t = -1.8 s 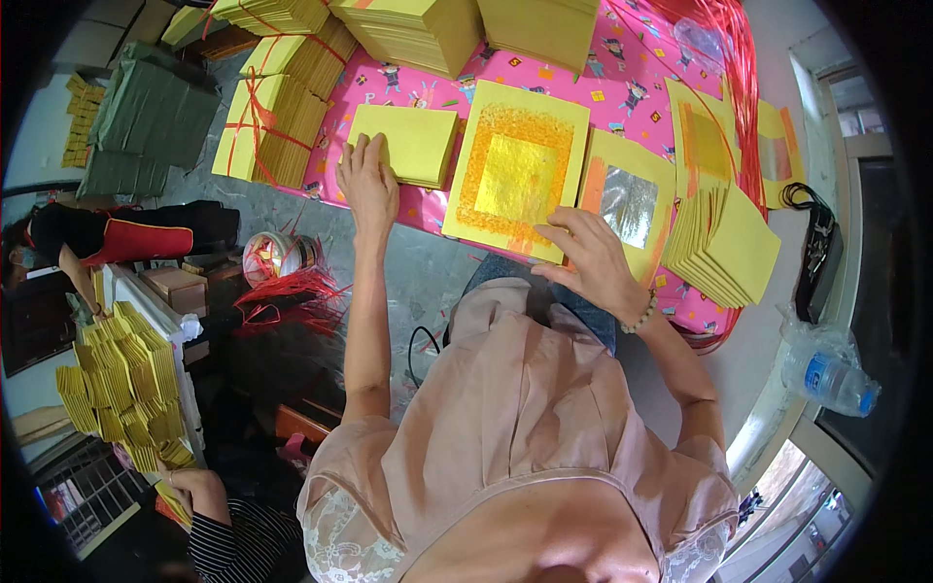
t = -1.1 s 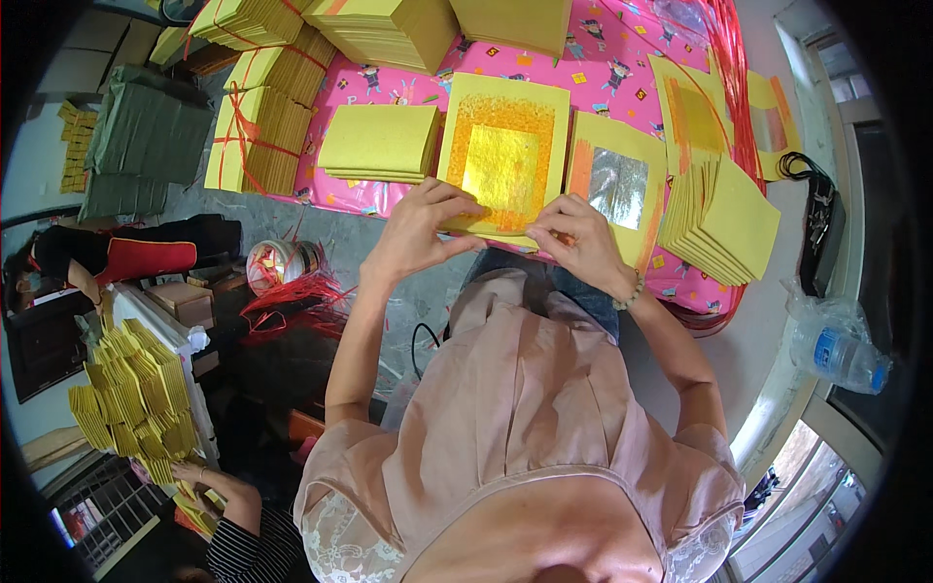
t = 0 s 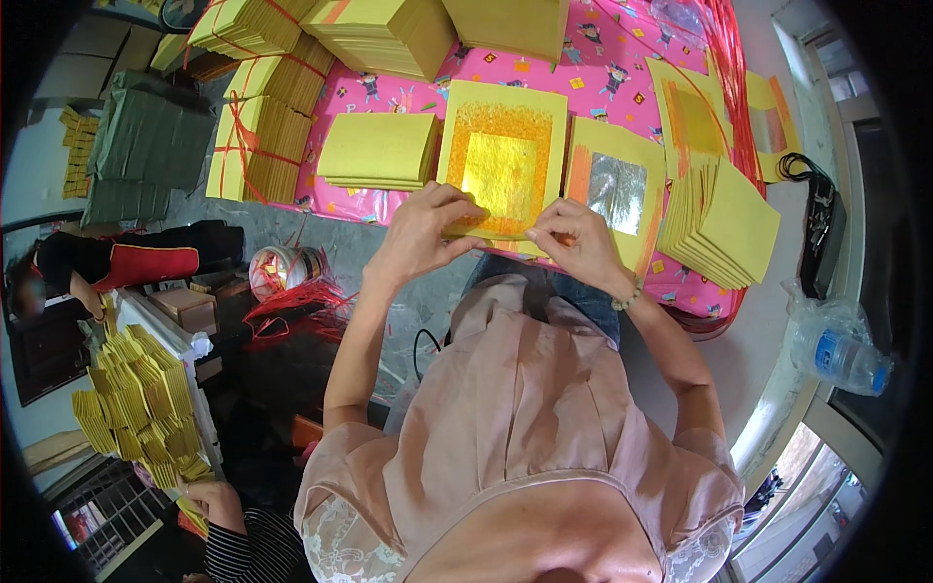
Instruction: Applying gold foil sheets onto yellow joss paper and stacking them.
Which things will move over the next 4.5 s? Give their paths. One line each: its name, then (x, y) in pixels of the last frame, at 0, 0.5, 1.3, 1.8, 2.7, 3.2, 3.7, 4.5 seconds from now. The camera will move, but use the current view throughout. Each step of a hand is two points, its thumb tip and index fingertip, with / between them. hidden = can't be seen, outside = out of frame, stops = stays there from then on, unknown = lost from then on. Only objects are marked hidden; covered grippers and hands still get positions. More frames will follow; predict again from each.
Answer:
yellow joss paper sheaf with gold foil: (501, 163) (506, 144) (507, 123) stops
left hand: (480, 242)/(477, 215) (485, 197)/(490, 170) (527, 190)/(524, 133) (526, 191)/(523, 136) (526, 194)/(520, 142) (526, 205)/(507, 137) (511, 217)/(494, 148) (499, 188)/(488, 142)
right hand: (533, 236)/(536, 236) (543, 183)/(547, 168) (517, 85)/(523, 78) (504, 97)/(508, 92) (533, 190)/(529, 144) (521, 215)/(518, 155) (520, 219)/(517, 157) (528, 178)/(522, 142)

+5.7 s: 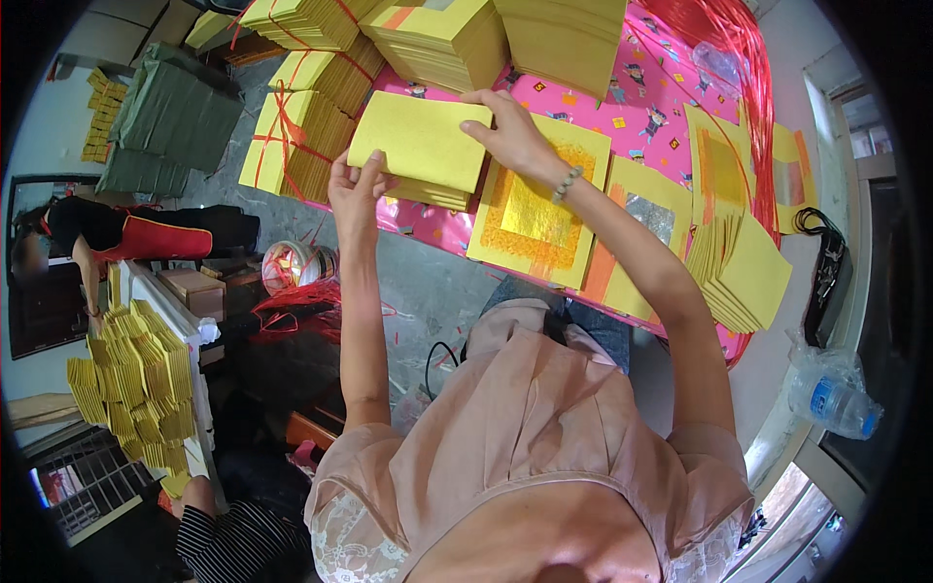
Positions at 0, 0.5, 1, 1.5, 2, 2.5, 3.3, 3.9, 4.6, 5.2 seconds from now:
yellow joss paper sheaf with gold foil: (420, 140) (416, 161) (424, 160) (426, 161) (422, 150) stops
yellow joss paper sheaf with gold foil: (542, 201) (542, 201) (542, 201) (542, 201) (542, 201) (541, 198) (541, 198) (544, 190) (548, 151) (547, 158)
left hand: (377, 152)/(368, 146) (385, 172)/(364, 164) (397, 168)/(380, 141) (443, 177)/(431, 143) (452, 174)/(444, 141) (513, 274)/(521, 248) (515, 269)/(517, 247) (515, 259)/(518, 243) (561, 228)/(577, 168) (565, 225)/(575, 169)
right hand: (462, 125)/(465, 100) (453, 149)/(447, 122) (457, 154)/(453, 128) (523, 183)/(519, 161) (561, 289)/(566, 262) (566, 279)/(566, 265) (567, 271)/(568, 267) (565, 276)/(572, 256) (593, 138)/(600, 132) (558, 129)/(564, 117)

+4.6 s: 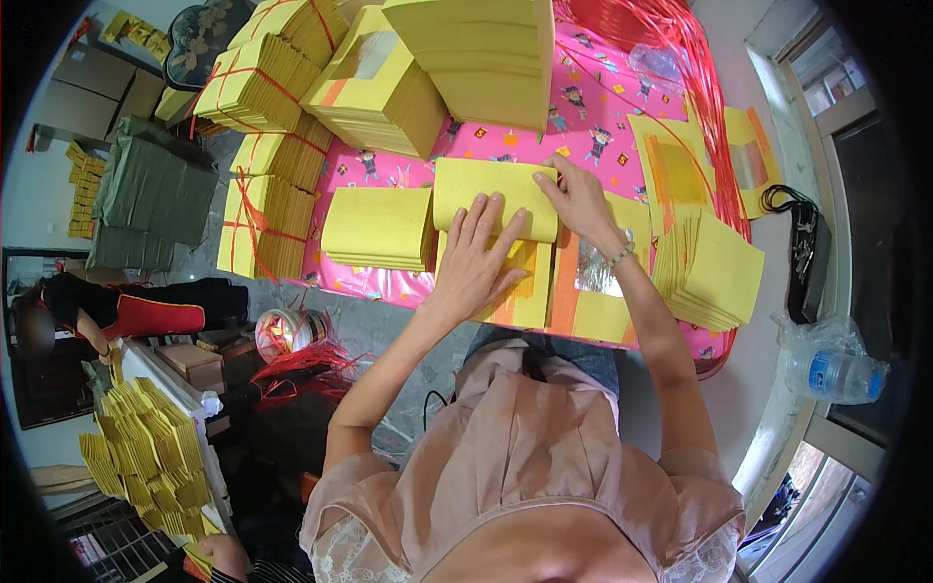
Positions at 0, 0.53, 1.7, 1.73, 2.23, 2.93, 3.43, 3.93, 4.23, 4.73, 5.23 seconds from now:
yellow joss paper sheaf with gold foil: (496, 200) (497, 204) (496, 205) (497, 205) (500, 200) (500, 198) (489, 202) (497, 199) (494, 198) (421, 195) (376, 219)
left hand: (520, 272)/(524, 213) (524, 267)/(524, 212) (522, 266)/(522, 217) (522, 265)/(522, 217) (522, 265)/(519, 211) (502, 279)/(488, 221) (485, 280)/(468, 225) (502, 263)/(490, 233) (485, 212)/(486, 208) (394, 218)/(391, 206) (341, 225)/(316, 217)
right hand: (537, 177)/(545, 169) (503, 174)/(508, 160) (533, 257)/(530, 219) (533, 261)/(530, 221) (520, 283)/(522, 228) (489, 294)/(500, 227) (480, 289)/(486, 235) (518, 239)/(517, 220) (519, 241)/(518, 226) (472, 174)/(468, 151) (406, 194)/(404, 174)

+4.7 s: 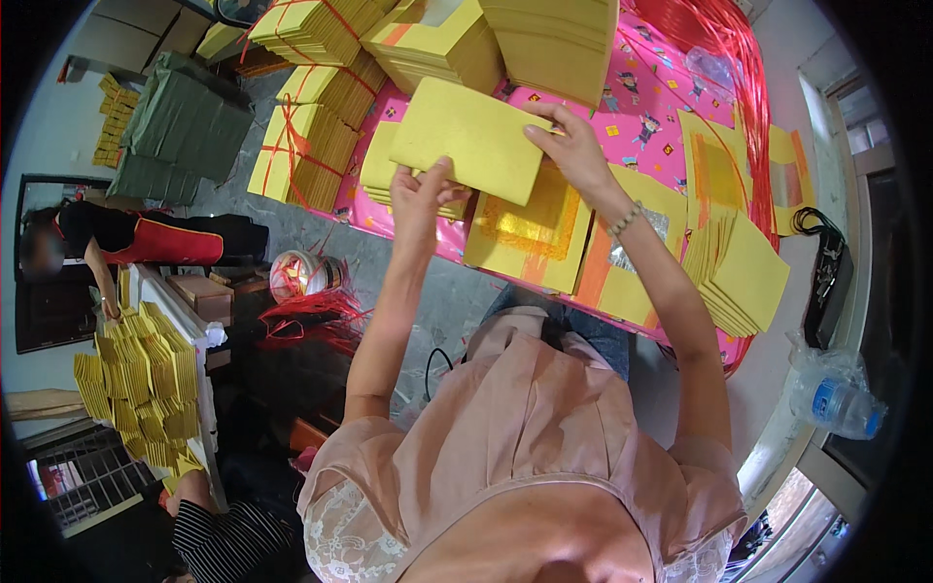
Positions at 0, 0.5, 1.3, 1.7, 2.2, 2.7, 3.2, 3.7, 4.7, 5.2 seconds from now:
yellow joss paper sheaf with gold foil: (471, 140) (418, 162) (423, 171) (424, 171) (420, 162) stops
yellow joss paper sheaf with gold foil: (531, 219) (531, 219) (531, 219) (531, 219) (531, 219) (537, 207) (536, 206) (536, 205) (539, 199) (541, 171)
left hand: (441, 158)/(438, 147) (381, 164)/(357, 153) (395, 167)/(377, 150) (446, 182)/(428, 148) (443, 168)/(430, 144) (512, 286)/(510, 254) (508, 280)/(508, 250) (512, 272)/(506, 251) (512, 260)/(509, 247) (537, 226)/(555, 186)
right hand: (524, 129)/(522, 109) (453, 142)/(453, 123) (457, 159)/(453, 138) (468, 156)/(460, 135) (565, 251)/(563, 236) (557, 292)/(563, 271) (559, 277)/(563, 274) (559, 273)/(564, 273) (559, 276)/(563, 260) (583, 184)/(583, 174)

